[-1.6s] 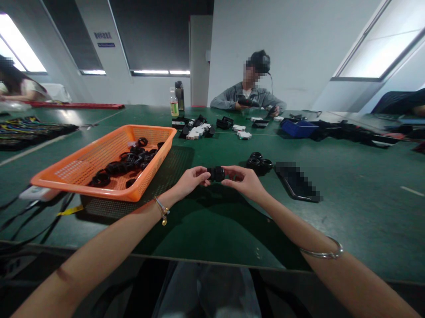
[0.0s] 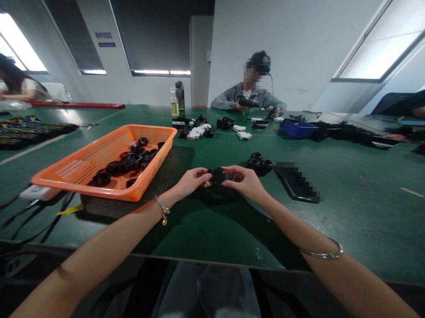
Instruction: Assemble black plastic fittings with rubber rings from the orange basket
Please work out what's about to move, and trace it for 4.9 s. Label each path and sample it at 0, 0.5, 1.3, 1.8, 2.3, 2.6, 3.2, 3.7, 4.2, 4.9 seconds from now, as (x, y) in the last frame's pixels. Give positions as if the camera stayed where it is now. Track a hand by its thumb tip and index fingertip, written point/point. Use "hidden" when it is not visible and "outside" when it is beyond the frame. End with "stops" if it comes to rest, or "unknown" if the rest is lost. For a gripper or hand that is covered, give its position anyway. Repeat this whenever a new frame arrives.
left hand: (213, 176)/(211, 176) (214, 177)/(210, 176) (213, 176)/(210, 176) (214, 178)/(210, 175) (215, 175)/(213, 173) (215, 180)/(215, 177) (210, 168)/(213, 176) (201, 168)/(208, 179) (205, 168)/(210, 176) (202, 167)/(208, 178)
right hand: (222, 183)/(218, 170) (221, 183)/(218, 172) (221, 182)/(218, 170) (220, 183)/(218, 170) (221, 182)/(217, 168) (220, 184)/(217, 172) (219, 184)/(216, 173) (212, 190)/(210, 178) (214, 184)/(210, 181) (214, 185)/(208, 174)

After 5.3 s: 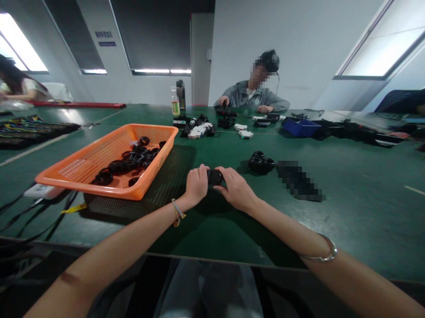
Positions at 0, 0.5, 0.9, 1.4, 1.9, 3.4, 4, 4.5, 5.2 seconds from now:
left hand: (203, 164)/(211, 174) (205, 166)/(211, 174) (204, 162)/(210, 175) (206, 170)/(211, 176) (203, 165)/(212, 176) (211, 170)/(212, 175) (206, 164)/(213, 174) stops
right hand: (212, 185)/(211, 173) (216, 180)/(212, 174) (219, 181)/(210, 168) (217, 183)/(210, 172) (212, 185)/(212, 171) (217, 170)/(215, 186) (213, 181)/(212, 171) (217, 178)/(214, 176) (217, 175)/(214, 175)

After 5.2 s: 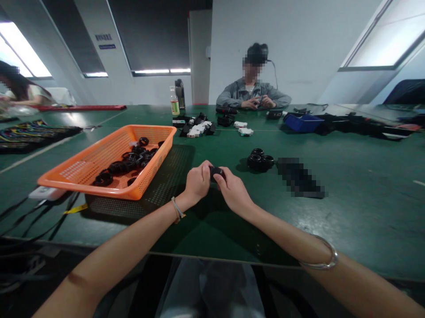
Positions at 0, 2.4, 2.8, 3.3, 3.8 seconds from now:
black plastic fitting: (216, 173) (246, 165) (246, 163) stops
black plastic fitting: hidden (132, 170) (166, 150) (217, 174) (217, 171)
left hand: (206, 164)/(212, 174) (130, 172)/(137, 166) (167, 159)/(171, 148) (214, 182)/(218, 166) (217, 177)/(216, 165)
right hand: (216, 174)/(213, 174) (239, 165)/(237, 160) (228, 167)/(224, 163) (223, 179)/(217, 171) (222, 181)/(217, 165)

